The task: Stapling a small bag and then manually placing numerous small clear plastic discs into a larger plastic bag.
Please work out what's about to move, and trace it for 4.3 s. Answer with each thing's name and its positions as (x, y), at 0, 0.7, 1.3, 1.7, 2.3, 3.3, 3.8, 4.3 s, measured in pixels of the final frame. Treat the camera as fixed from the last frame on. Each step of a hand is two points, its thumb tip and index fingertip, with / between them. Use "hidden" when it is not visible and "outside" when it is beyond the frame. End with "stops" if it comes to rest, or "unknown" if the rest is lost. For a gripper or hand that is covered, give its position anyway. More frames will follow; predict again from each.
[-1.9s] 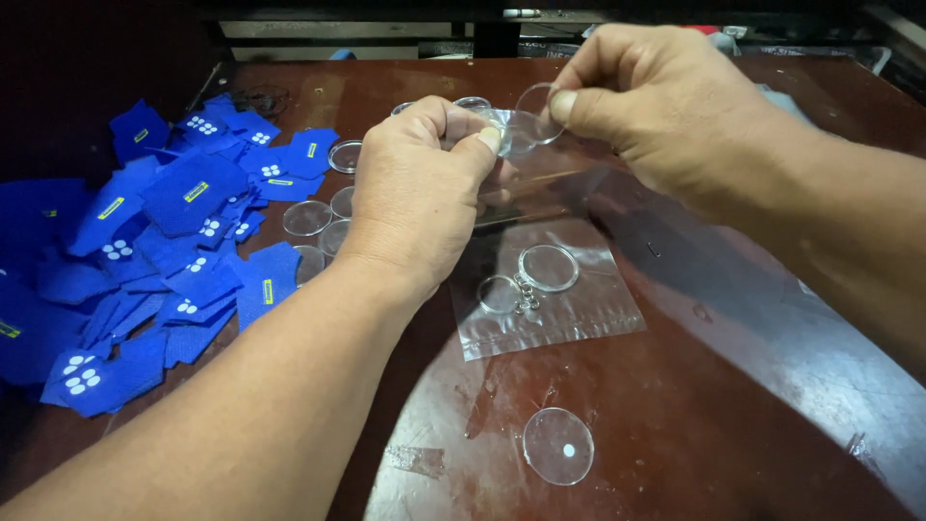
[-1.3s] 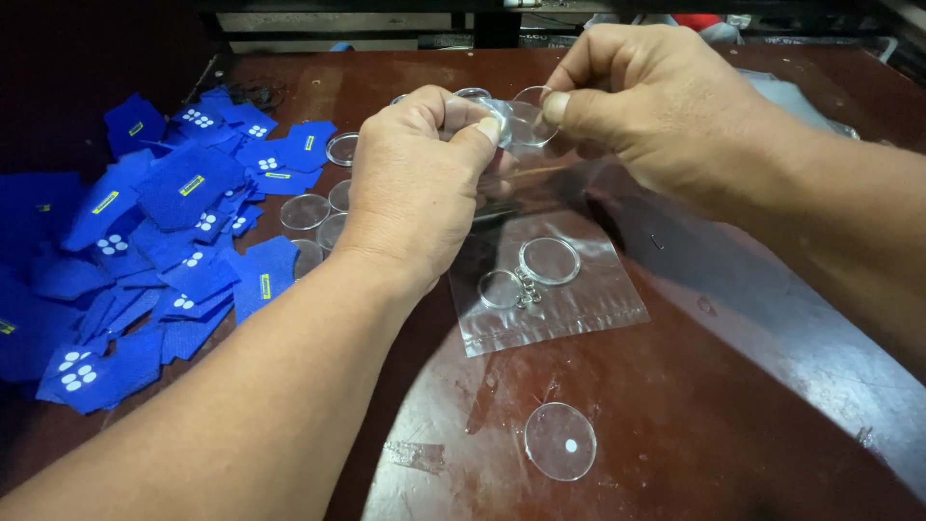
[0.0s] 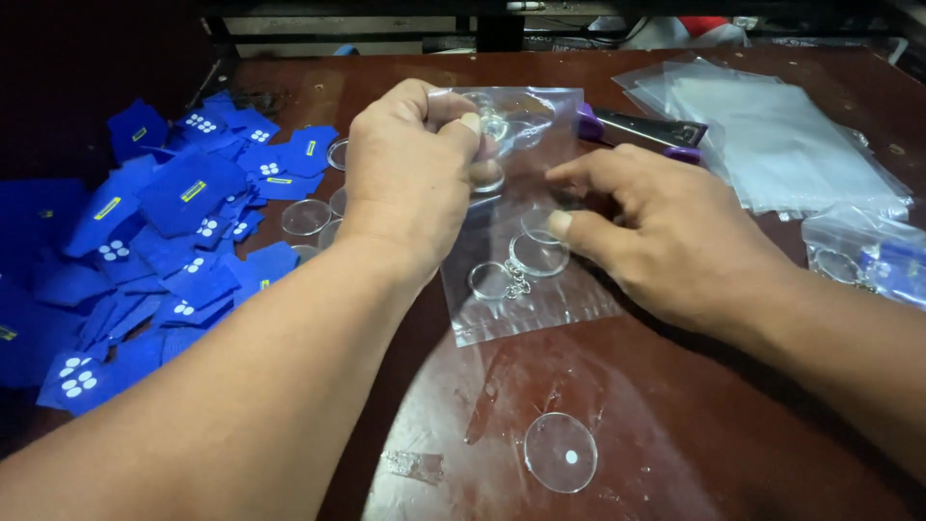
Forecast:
clear plastic disc: (546, 224) (578, 204) (587, 187) (592, 179) (560, 34) (539, 89) (546, 69) (536, 45)
right hand: (557, 216)/(551, 180) (574, 198)/(592, 203) (593, 188)/(586, 189) (600, 181)/(598, 185) (550, 27)/(580, 51) (534, 81)/(541, 89) (540, 75)/(543, 87) (539, 37)/(548, 67)

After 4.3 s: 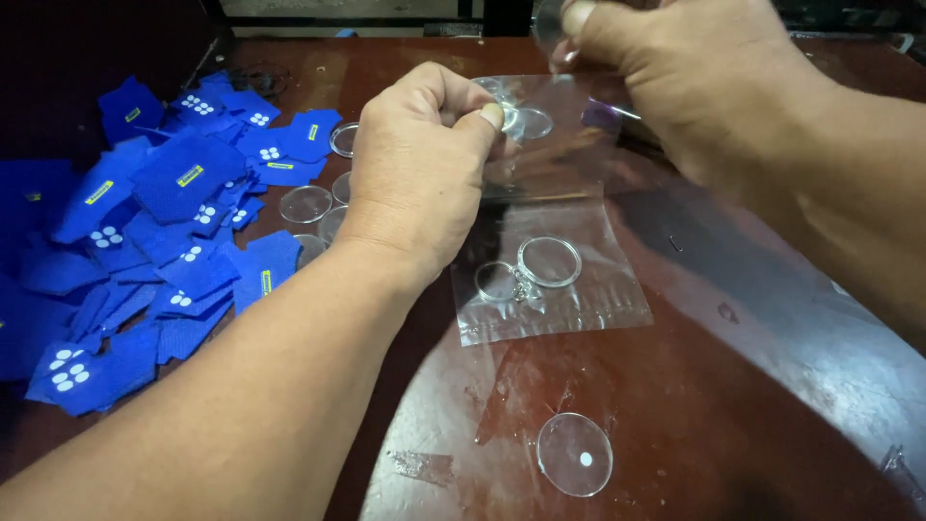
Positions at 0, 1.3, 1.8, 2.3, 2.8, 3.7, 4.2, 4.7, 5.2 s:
clear plastic bag with keychain: (540, 210) (557, 204) (562, 179) (564, 172) (565, 182) (587, 169) (585, 165) (588, 197) (580, 224)
clear plastic disc: (557, 26) (552, 53) (582, 30) (584, 12) (585, 16) outside outside (613, 33) outside
left hand: (493, 114)/(496, 123) (502, 110)/(498, 122) (449, 38)/(473, 72) (515, 38)/(488, 50) (539, 57)/(530, 70) outside/(478, 44) outside (552, 112)/(537, 132) (532, 135)/(533, 152)
right hand: (560, 17)/(569, 49) (554, 61)/(551, 49) (583, 28)/(587, 16) (586, 14)/(624, 31) (596, 39)/(596, 2) (629, 7)/outside outside (612, 47)/(626, 30) outside/(632, 10)

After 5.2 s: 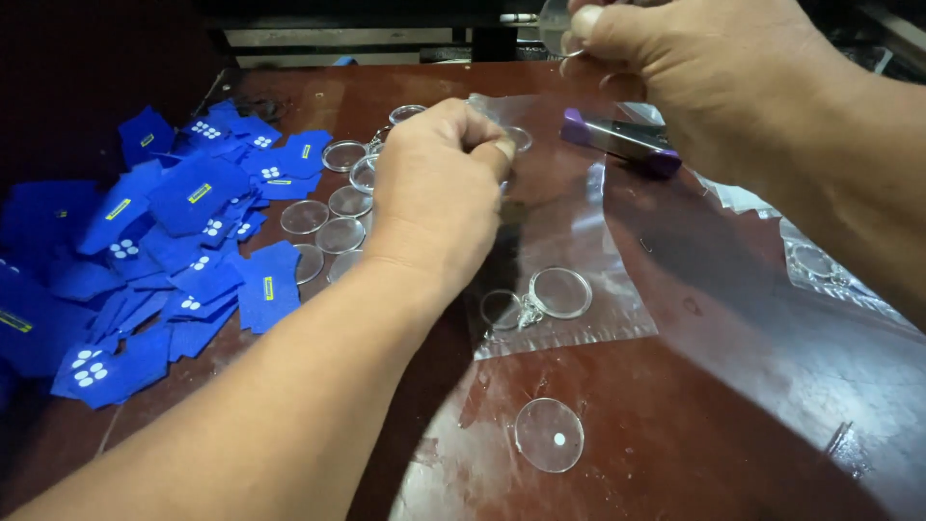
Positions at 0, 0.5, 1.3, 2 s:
clear plastic disc: (564, 25) (568, 63) (544, 76) (558, 61)
left hand: (506, 148)/(506, 162) (523, 152)/(524, 167) (496, 132)/(494, 164) (502, 141)/(505, 161)
right hand: (572, 25)/(584, 38) (561, 76)/(569, 49) (544, 79)/(545, 68) (551, 75)/(561, 54)

